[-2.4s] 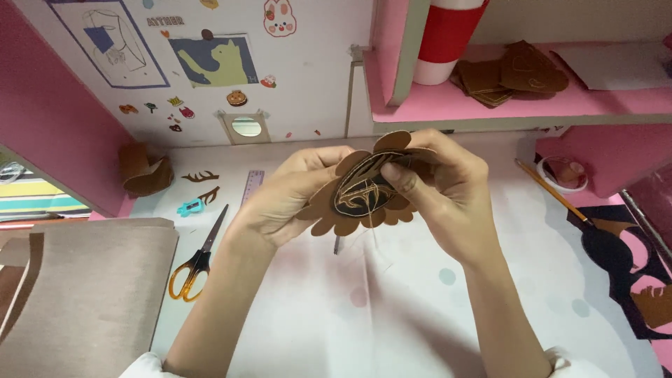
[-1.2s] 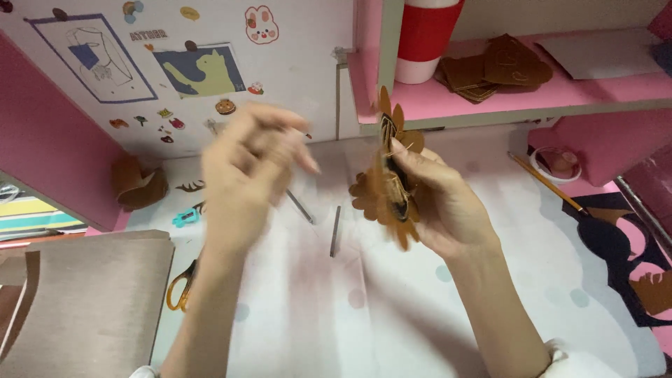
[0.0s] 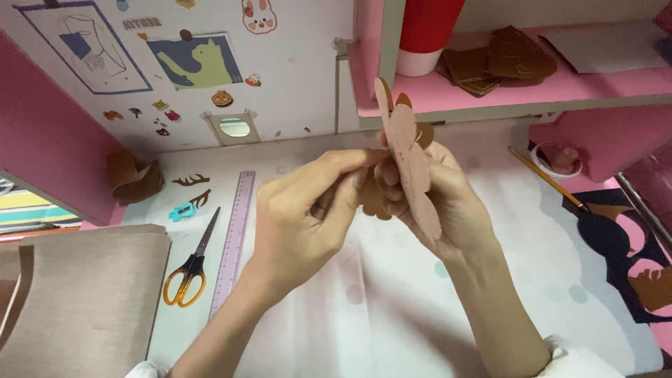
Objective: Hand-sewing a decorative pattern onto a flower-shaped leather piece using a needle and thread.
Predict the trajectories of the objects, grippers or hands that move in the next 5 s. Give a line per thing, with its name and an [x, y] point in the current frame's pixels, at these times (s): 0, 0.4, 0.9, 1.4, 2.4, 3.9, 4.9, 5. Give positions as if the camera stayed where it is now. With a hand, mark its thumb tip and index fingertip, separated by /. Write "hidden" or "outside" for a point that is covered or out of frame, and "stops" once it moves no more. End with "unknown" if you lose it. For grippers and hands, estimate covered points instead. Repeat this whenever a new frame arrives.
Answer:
large brown leather flower with black center: [410, 163] [401, 163] [434, 150] [430, 150] [385, 162] [371, 166] [407, 151] [393, 158]
sewing needle with tan thread: [376, 158] [378, 159] [394, 157] [391, 155] [361, 156] hidden [344, 146] [368, 149]
left hand: [352, 170]/[375, 162] [342, 168]/[373, 160] [360, 173]/[382, 163] [359, 173]/[381, 162] [356, 166]/[353, 160] [359, 152]/[363, 156] [345, 159]/[351, 131] [358, 169]/[363, 142]
right hand: [400, 154]/[377, 145] [395, 141]/[392, 177] [396, 150]/[375, 152] [402, 148]/[373, 151] [394, 143]/[383, 157] [361, 165]/[370, 162] [410, 142]/[401, 127] [394, 146]/[392, 147]

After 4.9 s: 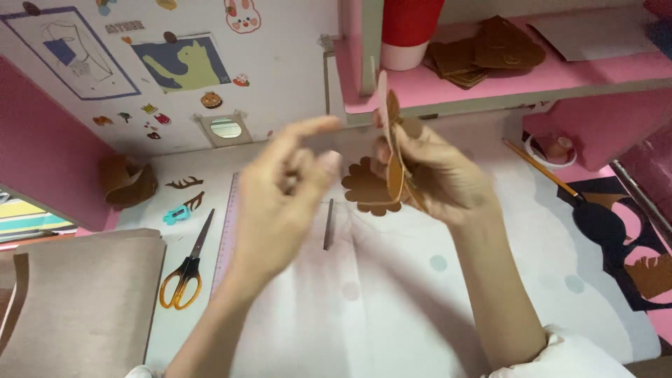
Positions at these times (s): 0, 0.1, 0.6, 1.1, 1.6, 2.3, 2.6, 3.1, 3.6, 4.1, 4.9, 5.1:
large brown leather flower with black center: [395, 145] [380, 152] [359, 157] [404, 106] [493, 75] [360, 143] [355, 146] [346, 139] [333, 164] [344, 165] [402, 149] [406, 148]
sewing needle with tan thread: [328, 142] [353, 144] [320, 140] [289, 136] [258, 200] [346, 153] [345, 151] [341, 151] [261, 124] [203, 104] [344, 155] [360, 155]
left hand: [329, 155]/[335, 126] [344, 165]/[348, 137] [320, 145]/[311, 154] [291, 147]/[323, 148] [250, 208]/[288, 226] [333, 164]/[331, 172] [331, 168]/[331, 177] [324, 154]/[314, 165] [290, 154]/[310, 151] [218, 109]/[200, 91] [330, 162]/[336, 158] [341, 169]/[353, 162]
right hand: [397, 136]/[388, 121] [381, 140]/[379, 141] [367, 142]/[370, 163] [416, 101]/[431, 117] [506, 58]/[519, 75] [376, 131]/[382, 135] [369, 137]/[377, 136] [368, 144]/[372, 141] [350, 149]/[355, 147] [366, 146]/[363, 148] [378, 150]/[362, 146] [388, 143]/[358, 144]

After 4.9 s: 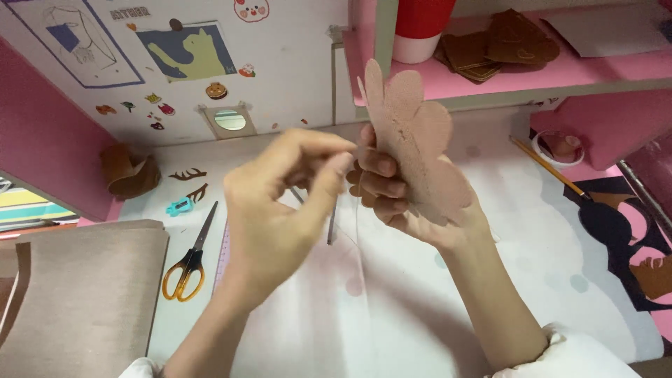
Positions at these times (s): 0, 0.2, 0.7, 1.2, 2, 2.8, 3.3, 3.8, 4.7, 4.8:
large brown leather flower with black center: [412, 145] [416, 144] [417, 142] [374, 150] [362, 152] [458, 89] [361, 154] [354, 155] [500, 66] [496, 69]
sewing needle with tan thread: [355, 150] [371, 150] [376, 149] [370, 150] [362, 152] [309, 158] hidden hidden [405, 284] [393, 286]
left hand: [340, 157]/[347, 153] [352, 164]/[364, 158] [347, 163]/[367, 152] [344, 170]/[342, 166] [349, 143]/[354, 152] [306, 162]/[316, 173] [329, 170]/[335, 169] [311, 159]/[301, 154] [381, 288]/[391, 318] [366, 279]/[388, 300]
right hand: [386, 146]/[370, 141] [397, 139]/[366, 140] [396, 138]/[366, 138] [385, 133]/[397, 138] [369, 148]/[385, 140] [468, 81]/[478, 99] [363, 143]/[375, 162] [370, 145]/[374, 157] [516, 61]/[529, 54] [512, 63]/[522, 64]

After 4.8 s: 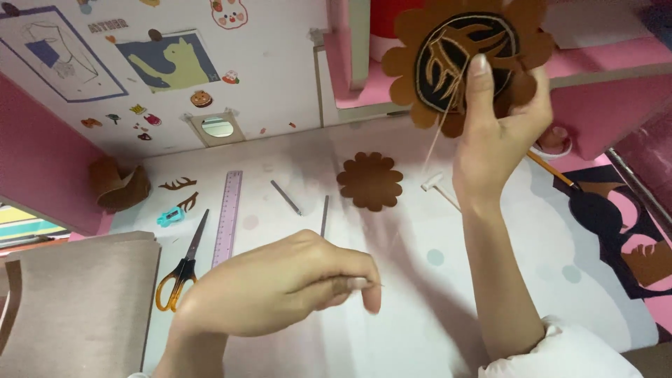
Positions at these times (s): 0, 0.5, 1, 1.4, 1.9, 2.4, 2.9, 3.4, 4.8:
large brown leather flower with black center: [467, 63] [352, 122] [335, 138] [325, 146] [334, 141] [332, 144] [326, 151] [317, 155] [319, 162]
sewing needle with tan thread: [375, 285] [330, 149] [331, 145] [318, 154] [328, 149] [328, 151] [323, 158] hidden hidden
left hand: [348, 279]/[371, 299] [311, 163]/[314, 165] [319, 164]/[319, 176] [309, 169]/[310, 177] [315, 171]/[319, 171] [315, 173]/[315, 181] [312, 177]/[310, 182] [299, 178]/[307, 168] [296, 161]/[298, 165]
right hand: [482, 56]/[493, 56] [375, 117]/[377, 109] [353, 133]/[356, 131] [362, 159]/[342, 136] [361, 135]/[373, 152] [358, 138]/[362, 149] [361, 156]/[345, 140] [369, 176]/[331, 151] [336, 148]/[346, 150]

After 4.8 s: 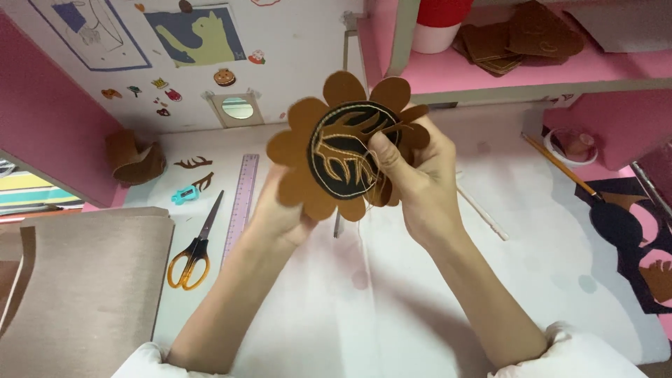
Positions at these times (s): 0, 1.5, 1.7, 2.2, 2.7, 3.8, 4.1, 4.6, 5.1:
large brown leather flower with black center: [352, 149] [444, 138] [445, 136] [445, 137] [441, 136] [374, 145] [381, 135] [396, 119] [471, 92]
sewing needle with tan thread: hidden [398, 145] [402, 143] [403, 142] [398, 142] [392, 150] [390, 153] [333, 182] [298, 114]
left hand: [325, 147]/[327, 152] [374, 156]/[389, 147] [375, 157]/[393, 143] [374, 153]/[393, 144] [373, 152]/[390, 142] [323, 137]/[333, 127] [369, 139]/[374, 146] [326, 179]/[318, 172] [316, 129]/[325, 122]
right hand: [373, 136]/[379, 140] [428, 119]/[383, 130] [396, 133]/[388, 128] [401, 134]/[387, 129] [423, 125]/[383, 128] [396, 124]/[400, 124] [397, 129]/[404, 126] [417, 104]/[421, 102] [476, 82]/[472, 91]

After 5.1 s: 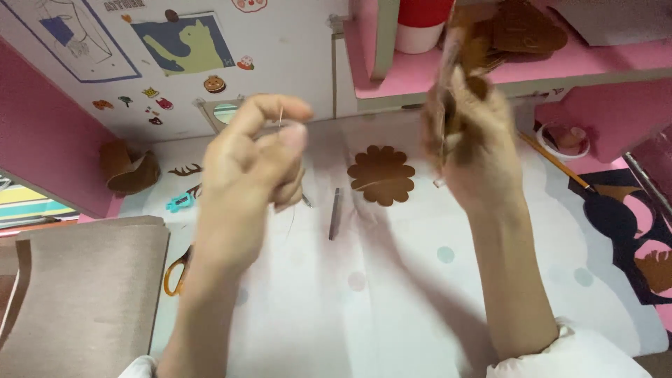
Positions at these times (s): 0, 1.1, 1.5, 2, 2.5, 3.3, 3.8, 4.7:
large brown leather flower with black center: [454, 89] [347, 158] [496, 59] [538, 69] [390, 173] [379, 121] [372, 126] [359, 126]
sewing needle with tan thread: [281, 118] [328, 139] [340, 144] [308, 153] [300, 196] [374, 136] [373, 137] [366, 136]
left hand: [299, 132]/[309, 124] [317, 133]/[317, 134] [337, 144]/[358, 167] [306, 161]/[341, 183] [281, 205]/[287, 207] [344, 144]/[361, 147] [349, 150]/[366, 152] [348, 155]/[365, 156]
right hand: [458, 80]/[455, 89] [367, 133]/[372, 148] [526, 56]/[592, 45] [602, 46]/[623, 32] [425, 147]/[411, 142] [409, 118]/[413, 116] [404, 125]/[414, 124] [395, 127]/[389, 118]

